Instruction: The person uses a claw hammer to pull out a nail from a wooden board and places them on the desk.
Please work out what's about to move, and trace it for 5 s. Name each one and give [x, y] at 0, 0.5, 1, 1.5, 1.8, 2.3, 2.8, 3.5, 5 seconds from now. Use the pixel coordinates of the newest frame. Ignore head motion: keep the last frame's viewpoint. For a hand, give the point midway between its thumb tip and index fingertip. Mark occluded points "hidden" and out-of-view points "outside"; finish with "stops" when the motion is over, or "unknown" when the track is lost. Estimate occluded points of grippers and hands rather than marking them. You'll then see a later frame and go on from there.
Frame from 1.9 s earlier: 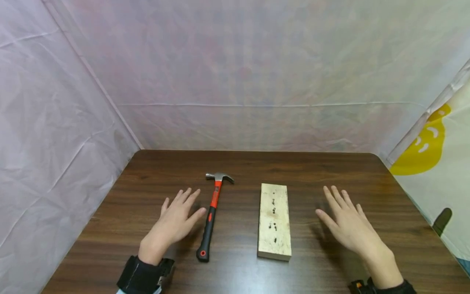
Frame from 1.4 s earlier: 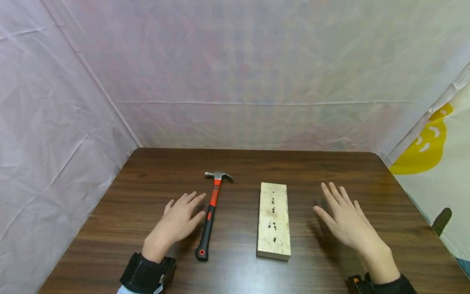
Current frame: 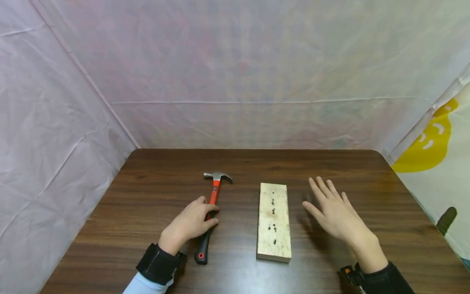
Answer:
red and black claw hammer: [209, 216] [209, 213] [213, 206] [213, 203] [214, 202] [217, 195] [222, 192] [237, 201] [242, 217]
left hand: [216, 214] [213, 208] [217, 205] [215, 202] [216, 203] [218, 200] [220, 203] [233, 213] [238, 225]

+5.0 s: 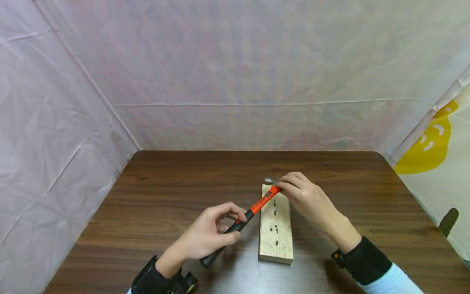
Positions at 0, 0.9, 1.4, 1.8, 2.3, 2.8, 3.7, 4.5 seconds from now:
red and black claw hammer: [245, 218] [245, 217] [250, 217] [268, 191] [279, 177] [264, 185] [251, 180] [245, 178]
left hand: [241, 226] [239, 209] [237, 210] [235, 210] [244, 205] [253, 201] [255, 200] [250, 200]
right hand: [277, 189] [277, 191] [278, 193] [282, 192] [277, 201] [263, 210] [255, 215] [259, 213]

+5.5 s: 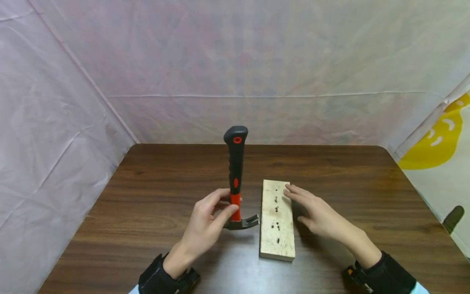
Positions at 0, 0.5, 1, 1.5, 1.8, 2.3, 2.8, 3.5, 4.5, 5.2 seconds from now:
red and black claw hammer: [236, 180] [235, 179] [236, 178] [237, 178] [239, 178] [241, 177] [245, 176] [256, 174] [267, 172] [267, 172]
pale wooden board: [277, 219] [276, 219] [273, 215] [272, 213] stops
left hand: [238, 201] [237, 200] [237, 199] [237, 198] [237, 198] [238, 197] [241, 195] [248, 192] [258, 190] [258, 187]
right hand: [290, 204] [284, 211] [283, 211] [281, 213] [281, 218] [280, 213] [287, 202] stops

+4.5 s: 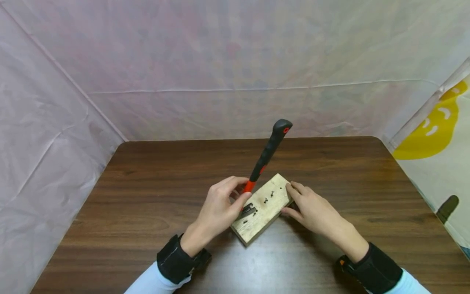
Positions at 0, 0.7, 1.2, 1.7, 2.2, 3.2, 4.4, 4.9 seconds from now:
red and black claw hammer: [258, 170] [259, 170] [255, 171] [240, 172] [234, 173] [221, 177] [209, 176] [209, 175]
left hand: [249, 188] [250, 185] [251, 188] [243, 186] [238, 188] [230, 191] [221, 186] [221, 186]

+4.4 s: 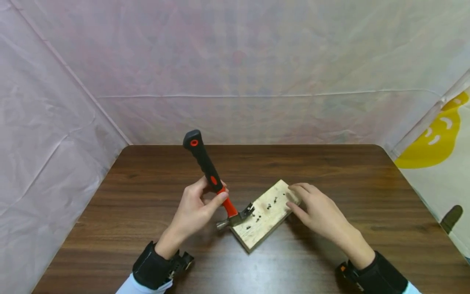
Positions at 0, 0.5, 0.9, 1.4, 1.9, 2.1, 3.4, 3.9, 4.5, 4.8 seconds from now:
red and black claw hammer: [214, 180] [214, 178] [214, 176] [219, 173] [222, 172] [223, 172] [231, 174] stops
metal nail: [251, 209] [251, 209] [256, 208] [265, 206] [268, 208] [269, 209] [277, 208] [298, 197] [313, 198] [319, 199]
left hand: [225, 190] [225, 190] [227, 188] [234, 186] [237, 185] [238, 185] [243, 188] stops
right hand: [285, 196] [280, 194] [271, 200] [265, 204] [265, 206] [265, 206] [274, 205] [295, 192] [310, 195] [316, 198]

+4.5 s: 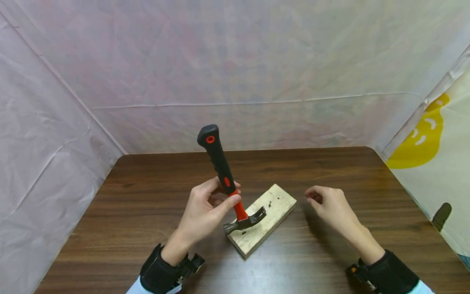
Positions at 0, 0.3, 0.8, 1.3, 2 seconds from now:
right hand: [304, 197] [310, 200] [318, 206] [322, 204] [322, 204]

